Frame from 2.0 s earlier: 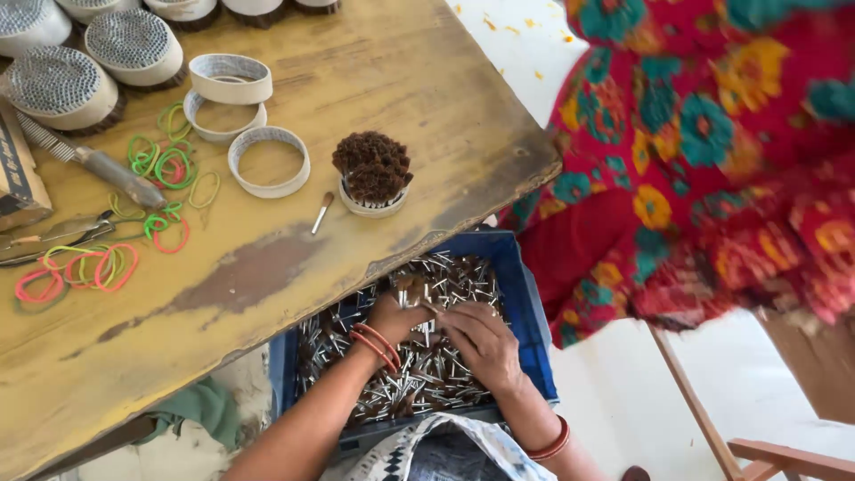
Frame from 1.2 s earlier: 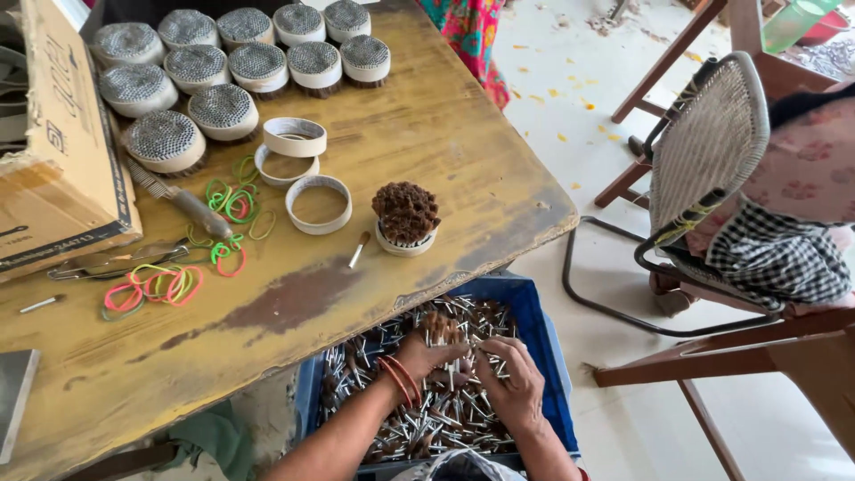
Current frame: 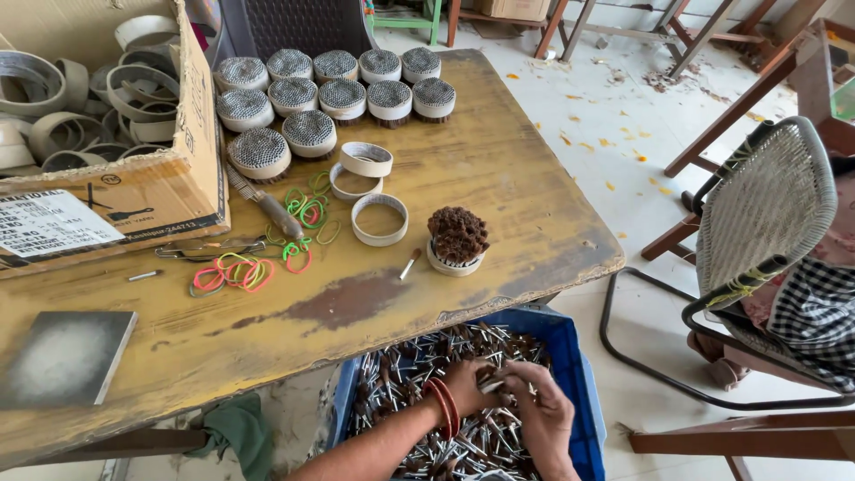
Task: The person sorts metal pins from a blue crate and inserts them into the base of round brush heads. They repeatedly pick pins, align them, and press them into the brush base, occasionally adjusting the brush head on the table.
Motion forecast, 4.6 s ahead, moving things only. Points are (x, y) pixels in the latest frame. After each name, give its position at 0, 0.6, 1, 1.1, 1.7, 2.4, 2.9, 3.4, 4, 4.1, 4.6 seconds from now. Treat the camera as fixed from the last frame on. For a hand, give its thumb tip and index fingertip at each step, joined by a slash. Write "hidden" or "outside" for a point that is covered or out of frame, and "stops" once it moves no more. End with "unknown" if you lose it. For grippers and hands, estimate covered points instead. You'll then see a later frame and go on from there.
first bunch of small brown-bristled metal pins: (490, 381) (493, 381) (482, 369) (478, 368) (491, 379) (486, 381) (481, 376) (496, 378) (481, 370) (493, 376) (463, 375)
left hand: (499, 399)/(497, 380) (507, 408)/(501, 376) (503, 375)/(513, 362) (503, 381)/(509, 365) (497, 393)/(495, 371) (493, 394)/(497, 356) (495, 389)/(499, 376) (504, 391)/(498, 380) (502, 380)/(501, 366) (504, 391)/(505, 371) (484, 381)/(482, 370)
right hand: (509, 382)/(509, 364) (495, 388)/(497, 362) (497, 393)/(498, 353) (485, 411)/(497, 350) (486, 401)/(487, 374) (494, 397)/(493, 378) (493, 397)/(490, 381) (500, 388)/(507, 364) (501, 391)/(501, 375) (500, 388)/(503, 370) (492, 395)/(499, 380)

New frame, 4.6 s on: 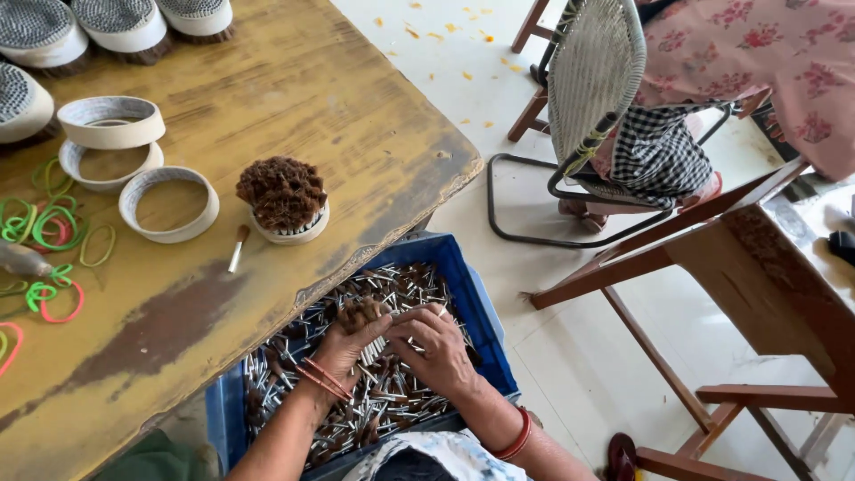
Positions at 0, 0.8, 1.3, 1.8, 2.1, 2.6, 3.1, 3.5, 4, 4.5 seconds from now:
first bunch of small brown-bristled metal pins: (363, 325) (387, 314) (365, 306) (378, 308) (387, 335) (385, 324) (375, 314) (385, 315) (410, 331) (410, 332)
left hand: (386, 323)/(382, 313) (401, 326)/(397, 307) (379, 292)/(381, 289) (399, 309)/(396, 296) (413, 335)/(417, 307) (414, 346)/(417, 317) (390, 302)/(400, 295) (414, 331)/(414, 307) (418, 346)/(408, 273) (419, 355)/(416, 277)
right hand: (393, 341)/(396, 324) (397, 338)/(395, 319) (390, 348)/(371, 333) (409, 326)/(399, 296) (371, 377)/(380, 292) (388, 364)/(376, 304) (386, 357)/(370, 344) (416, 315)/(410, 307) (413, 315)/(409, 310) (417, 313)/(414, 306)

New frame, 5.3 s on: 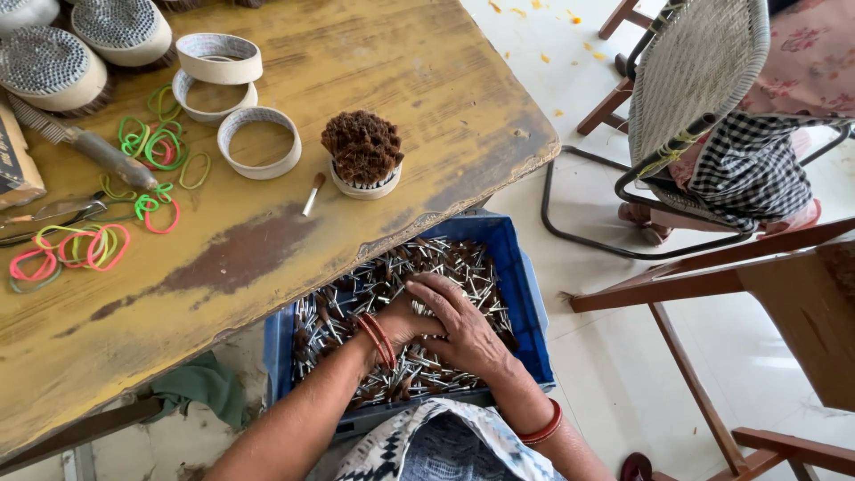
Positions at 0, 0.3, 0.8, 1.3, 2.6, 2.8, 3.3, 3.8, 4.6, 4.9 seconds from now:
first bunch of small brown-bristled metal pins: (423, 306) (424, 304) (439, 298) (401, 223) (333, 163) (320, 160) (354, 183) (321, 155) (336, 154) (313, 150)
left hand: (445, 329)/(449, 290) (445, 329)/(446, 296) (452, 313)/(438, 240) (406, 239)/(406, 192) (355, 160)/(361, 163) (348, 157)/(353, 154) (380, 204)/(350, 111) (349, 156)/(354, 144) (353, 150)/(357, 148) (337, 142)/(346, 146)
right hand: (418, 346)/(411, 281) (417, 347)/(411, 280) (456, 317)/(447, 246) (418, 228)/(412, 203) (405, 175)/(399, 156) (404, 169)/(402, 152) (356, 206)/(347, 159) (407, 176)/(402, 161) (398, 189)/(391, 172) (400, 160)/(384, 125)

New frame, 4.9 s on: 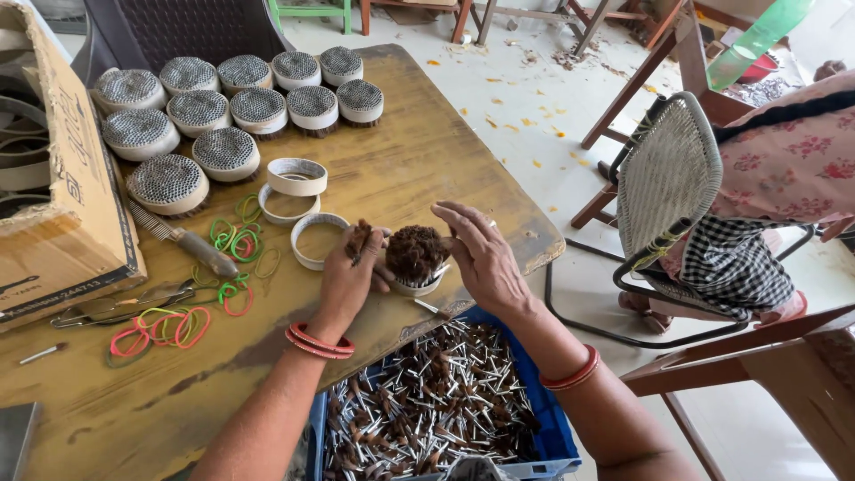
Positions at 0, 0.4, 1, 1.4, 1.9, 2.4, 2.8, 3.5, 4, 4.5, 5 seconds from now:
first bunch of small brown-bristled metal pins: (358, 242) (352, 237) (382, 271) (443, 289) hidden hidden hidden hidden hidden hidden hidden
left hand: (379, 236)/(385, 238) (374, 232)/(377, 237) (391, 263)/(369, 206) (433, 303)/(395, 204) (430, 296)/(396, 206) (431, 291)/(397, 208) (429, 288)/(382, 207) (395, 327)/(405, 308) (445, 383)/(421, 335) (443, 417)/(434, 377) (464, 388)/(464, 379)
right hand: (435, 251)/(424, 224) (437, 239)/(425, 207) (374, 283)/(370, 260) (437, 278)/(432, 271) (436, 283)/(423, 274) (435, 270)/(422, 265) (400, 290)/(397, 220) (441, 298)/(445, 283) (480, 372)/(477, 345) (484, 373)/(486, 348) (479, 379)/(475, 359)

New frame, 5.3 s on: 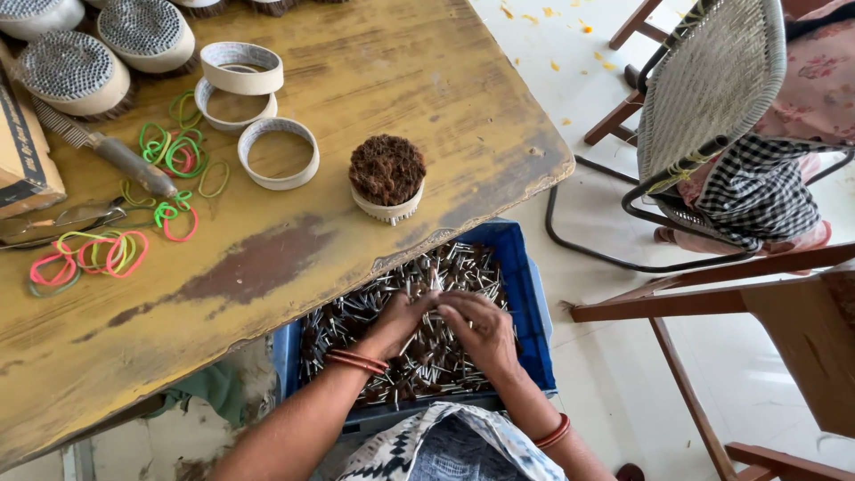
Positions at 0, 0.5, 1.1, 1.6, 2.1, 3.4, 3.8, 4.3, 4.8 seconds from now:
second bunch of small brown-bristled metal pins: (425, 287) (428, 291) (437, 306) (434, 302) (415, 291) (413, 291) (421, 299) (427, 307) (428, 303)
left hand: (436, 293)/(442, 297) (446, 306)/(451, 303) (456, 325)/(449, 305) (451, 319)/(438, 298) (436, 287)/(433, 284) (424, 274)/(432, 276) (441, 289)/(447, 285) (450, 323)/(454, 300) (439, 313)/(438, 302)
right hand: (439, 317)/(439, 295) (459, 304)/(455, 291) (461, 303)/(457, 293) (441, 306)/(440, 283) (433, 319)/(429, 297) (432, 339)/(416, 324) (428, 339)/(433, 305) (426, 344)/(427, 281) (435, 326)/(431, 299)

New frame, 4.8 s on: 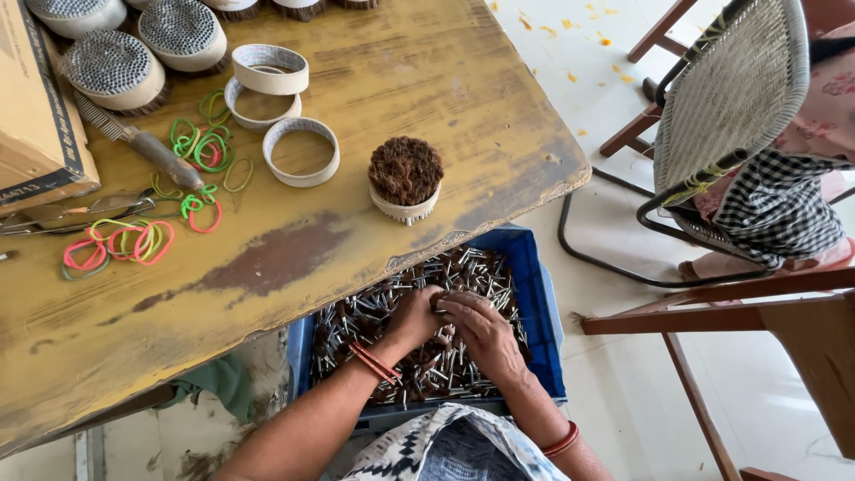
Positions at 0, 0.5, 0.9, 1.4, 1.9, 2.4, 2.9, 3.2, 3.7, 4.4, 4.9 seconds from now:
left hand: (449, 314)/(448, 303) (458, 295)/(463, 287) (440, 274)/(455, 280) (454, 294)/(459, 294) (463, 309)/(468, 299) (459, 320)/(457, 306) (457, 308)/(456, 296) (454, 300)/(455, 289) (462, 333)/(469, 313) (456, 292)/(457, 285) (455, 316)/(455, 301)
right hand: (446, 326)/(443, 299) (472, 307)/(470, 294) (443, 338)/(426, 321) (450, 321)/(448, 300) (475, 308)/(473, 297) (458, 311)/(458, 286) (466, 324)/(461, 307) (432, 342)/(444, 293) (436, 341)/(442, 279) (445, 327)/(454, 290) (443, 327)/(445, 295)

